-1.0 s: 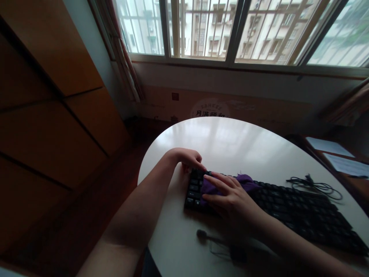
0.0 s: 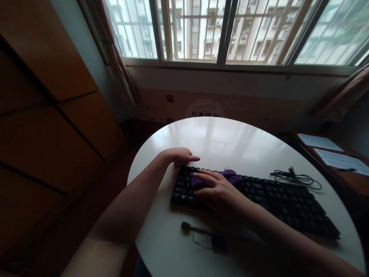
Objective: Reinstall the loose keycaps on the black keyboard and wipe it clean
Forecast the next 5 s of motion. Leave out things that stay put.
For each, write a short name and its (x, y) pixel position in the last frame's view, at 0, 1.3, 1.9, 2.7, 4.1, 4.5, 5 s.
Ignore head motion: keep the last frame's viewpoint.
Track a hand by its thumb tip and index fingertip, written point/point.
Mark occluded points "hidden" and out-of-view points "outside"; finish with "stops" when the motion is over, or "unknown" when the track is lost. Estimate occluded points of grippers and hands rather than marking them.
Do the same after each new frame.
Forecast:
purple cleaning cloth: (214, 180) (208, 183) (209, 186) (214, 187) (226, 180) (223, 186) (222, 187)
right hand: (201, 197)/(194, 197) (216, 196)/(207, 197) (219, 200)/(208, 201) (225, 199)/(218, 203) (231, 185)/(228, 189) (234, 205)/(229, 201) (232, 200)/(230, 204)

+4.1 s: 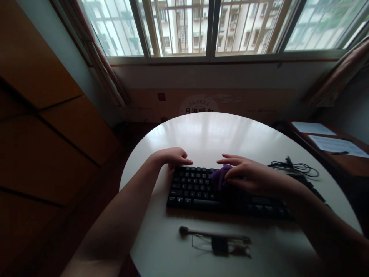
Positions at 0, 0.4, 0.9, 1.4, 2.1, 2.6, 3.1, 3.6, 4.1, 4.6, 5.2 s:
purple cleaning cloth: (223, 178) (219, 185) (219, 185) (216, 185) (225, 179) (223, 184) stops
right hand: (228, 183)/(226, 187) (232, 204)/(227, 200) (230, 199)/(228, 203) (226, 198)/(226, 197) (238, 188)/(233, 187) (236, 194)/(233, 199) (236, 195)/(236, 202) (235, 195)/(235, 201) (235, 191)/(235, 194) (242, 198)/(243, 199) (239, 194)/(236, 199)

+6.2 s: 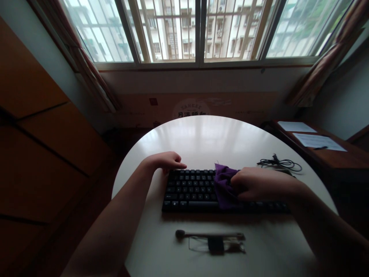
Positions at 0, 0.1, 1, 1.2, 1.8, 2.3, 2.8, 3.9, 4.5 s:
purple cleaning cloth: (227, 186) (228, 186) (233, 188) (231, 186) (235, 188) (230, 186) (234, 186) stops
right hand: (244, 197)/(244, 197) (242, 194)/(245, 195) (255, 194)/(255, 194) (247, 194)/(248, 194) (262, 193)/(257, 192) (251, 193)/(248, 191) (254, 196)/(251, 191) (255, 207)/(245, 200) (258, 204)/(250, 196)

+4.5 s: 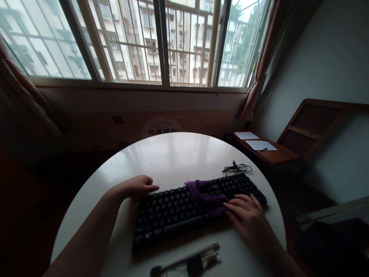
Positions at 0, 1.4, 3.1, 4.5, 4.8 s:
purple cleaning cloth: (209, 198) (218, 194) hidden (259, 202) (261, 199)
right hand: (229, 212)/(222, 205) (236, 201)/(232, 193) unknown

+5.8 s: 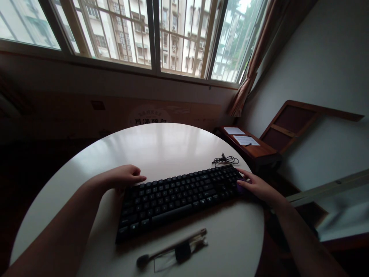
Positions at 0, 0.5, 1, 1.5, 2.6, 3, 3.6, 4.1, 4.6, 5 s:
purple cleaning cloth: (244, 188) (248, 188) (246, 190) (250, 189) (250, 189) (257, 193) (251, 188) (250, 189) (254, 196) (244, 189)
right hand: (237, 181)/(234, 169) (241, 181)/(235, 171) (238, 180)/(234, 172) (242, 181)/(235, 172) (241, 179)/(236, 173) (252, 186)/(244, 174) (242, 185)/(240, 171) (241, 183)/(240, 170) (249, 193)/(243, 179) (243, 189)/(239, 180)

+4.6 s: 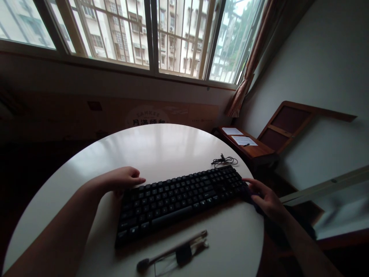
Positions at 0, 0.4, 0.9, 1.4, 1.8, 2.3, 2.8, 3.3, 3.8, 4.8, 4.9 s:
purple cleaning cloth: (254, 196) (244, 189) (243, 187) (242, 187) (244, 187) (244, 186) (242, 187) (245, 187) (243, 186) (248, 188) (245, 189)
right hand: (249, 193)/(243, 179) (243, 189)/(239, 180) (238, 188)/(240, 170) (236, 186)/(238, 170) (239, 185)/(237, 171) (243, 186)/(238, 172) (237, 187)/(236, 172) (240, 186)/(237, 173) (242, 185)/(237, 174) (243, 185)/(244, 187) (239, 187)/(240, 188)

